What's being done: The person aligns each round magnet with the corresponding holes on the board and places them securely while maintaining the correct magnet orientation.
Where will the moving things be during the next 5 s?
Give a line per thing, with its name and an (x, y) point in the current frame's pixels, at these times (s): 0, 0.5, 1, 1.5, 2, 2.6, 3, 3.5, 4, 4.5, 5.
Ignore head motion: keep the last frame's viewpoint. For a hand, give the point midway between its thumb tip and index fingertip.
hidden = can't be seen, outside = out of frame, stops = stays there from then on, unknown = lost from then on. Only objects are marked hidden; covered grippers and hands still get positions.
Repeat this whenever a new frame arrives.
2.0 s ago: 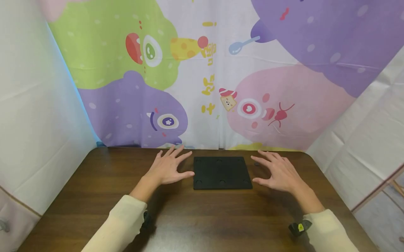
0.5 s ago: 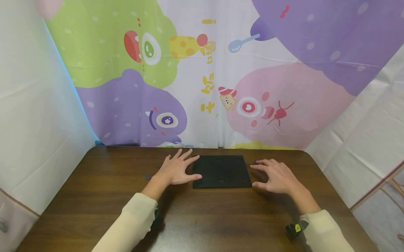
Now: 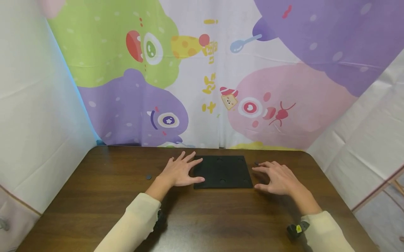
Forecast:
right hand: (249, 176) (249, 177) (250, 179) (250, 180) (251, 181) (253, 181) (254, 181) (255, 180) (255, 180) stops

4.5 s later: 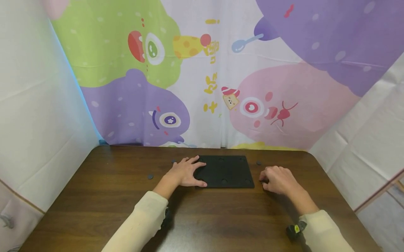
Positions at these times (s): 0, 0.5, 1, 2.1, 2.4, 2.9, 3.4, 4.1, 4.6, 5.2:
small round dark magnet: (263, 181) (264, 178) (263, 177) (256, 177) (254, 177) (250, 176) (248, 178) stops
right hand: (257, 181) (259, 178) (258, 176) (252, 176) (250, 175) (246, 175) (244, 176) stops

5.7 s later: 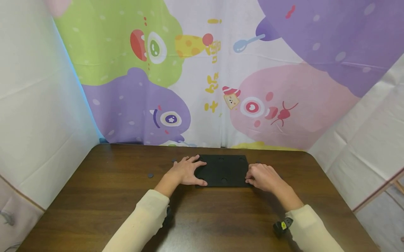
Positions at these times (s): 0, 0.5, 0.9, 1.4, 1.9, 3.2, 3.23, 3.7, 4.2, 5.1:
right hand: (242, 178) (242, 178) (243, 178) (243, 175) (243, 174) (251, 167) (251, 167) (252, 162) (259, 160) (270, 166)

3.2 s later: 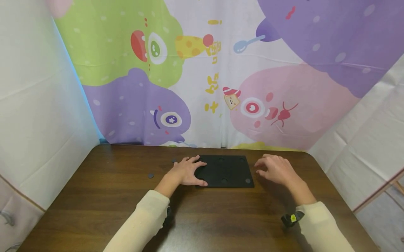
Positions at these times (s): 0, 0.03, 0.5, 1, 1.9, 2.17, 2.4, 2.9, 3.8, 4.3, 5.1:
right hand: (252, 168) (252, 168) (253, 163) (260, 160) (270, 167) (270, 168) (271, 169) (273, 172) (273, 173) stops

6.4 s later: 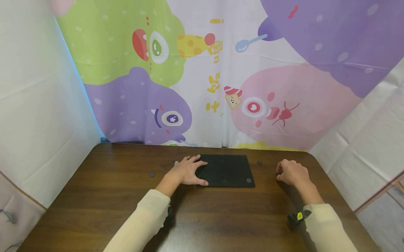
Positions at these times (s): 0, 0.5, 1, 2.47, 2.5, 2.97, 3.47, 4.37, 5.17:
small round dark magnet: (260, 162) (260, 162) (260, 162) (260, 162) (260, 162) (260, 163) (258, 162) (252, 160) (247, 158)
right hand: (273, 173) (271, 172) (268, 170) (257, 164) (257, 164) (255, 162) (252, 160) (247, 157) (242, 157)

